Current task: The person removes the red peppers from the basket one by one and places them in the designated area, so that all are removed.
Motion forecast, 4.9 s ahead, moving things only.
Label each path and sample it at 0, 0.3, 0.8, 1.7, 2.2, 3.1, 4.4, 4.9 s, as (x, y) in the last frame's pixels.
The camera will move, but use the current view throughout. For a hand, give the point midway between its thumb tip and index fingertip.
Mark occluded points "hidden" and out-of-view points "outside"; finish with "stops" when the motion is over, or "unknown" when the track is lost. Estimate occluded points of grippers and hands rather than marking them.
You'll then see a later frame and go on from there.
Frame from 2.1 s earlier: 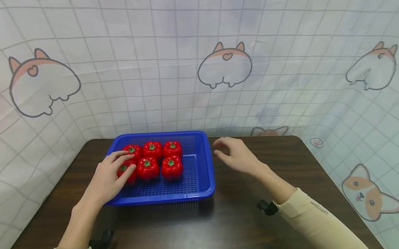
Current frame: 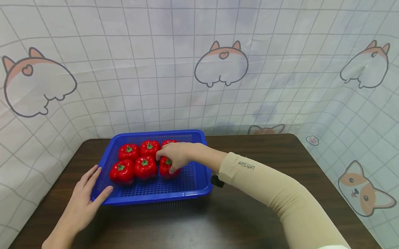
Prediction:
red bell pepper: (169, 167) (168, 168) (169, 168) (180, 163) (186, 156) (215, 146) (217, 153) (217, 152)
right hand: (165, 165) (166, 167) (166, 171) (178, 163) (186, 155) (216, 144) (215, 149) (215, 143)

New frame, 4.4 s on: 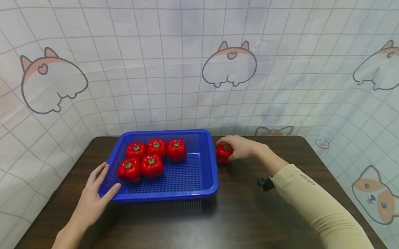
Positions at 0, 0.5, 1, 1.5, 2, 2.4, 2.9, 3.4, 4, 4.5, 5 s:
red bell pepper: (176, 150) (176, 150) (176, 150) (176, 150) (176, 150) (176, 150) (176, 151) (177, 151) (180, 152) (185, 148) (195, 145)
right hand: (222, 150) (221, 144) (208, 138) (189, 137) (179, 139) (174, 144) (171, 149) (173, 150) (175, 150) (180, 148) (190, 144)

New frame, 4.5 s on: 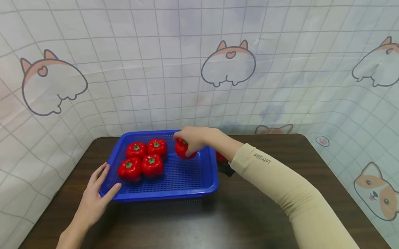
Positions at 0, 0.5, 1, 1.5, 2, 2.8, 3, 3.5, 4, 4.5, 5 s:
red bell pepper: (185, 148) (195, 144) (212, 139) (231, 132) (246, 132) (249, 144) (248, 147) (246, 150) stops
right hand: (181, 147) (191, 144) (207, 138) (226, 131) (241, 130) (243, 143) (243, 145) (241, 147) (239, 147) (239, 147) (235, 138)

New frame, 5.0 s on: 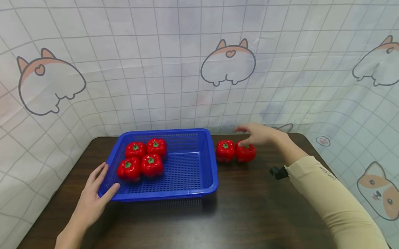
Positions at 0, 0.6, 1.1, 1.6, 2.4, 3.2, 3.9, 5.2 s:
red bell pepper: (152, 165) (152, 165) (152, 165) (152, 165) (152, 165) (151, 166) (152, 171) (175, 162)
right hand: (234, 138) (223, 132) (214, 133) (197, 136) (169, 150) (152, 166) (151, 171) (172, 162)

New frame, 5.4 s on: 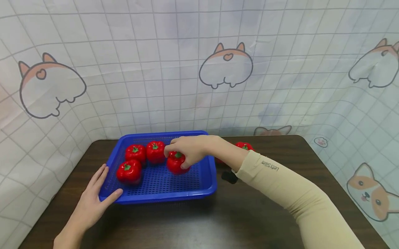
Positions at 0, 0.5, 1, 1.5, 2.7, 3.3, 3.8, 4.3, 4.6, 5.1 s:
red bell pepper: (178, 163) (191, 153) (207, 145) (226, 138) (263, 139) (267, 146) (264, 151) stops
right hand: (176, 162) (188, 153) (204, 144) (222, 139) (258, 137) (262, 145) (259, 149) (257, 149) (257, 148) (253, 136)

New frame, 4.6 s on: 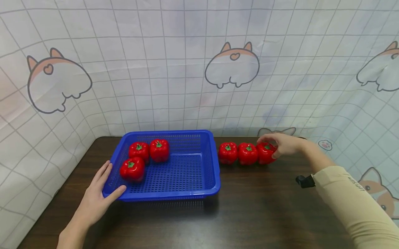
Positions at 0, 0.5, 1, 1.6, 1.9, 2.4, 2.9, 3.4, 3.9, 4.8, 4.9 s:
red bell pepper: (160, 151) (160, 151) (160, 151) (160, 151) (160, 151) (160, 151) (159, 150) (161, 152) (163, 156) (168, 162) (169, 161)
right hand: (262, 149) (257, 137) (235, 129) (204, 128) (193, 129) (173, 138) (158, 147) (158, 152) (161, 156) (165, 161) (167, 161)

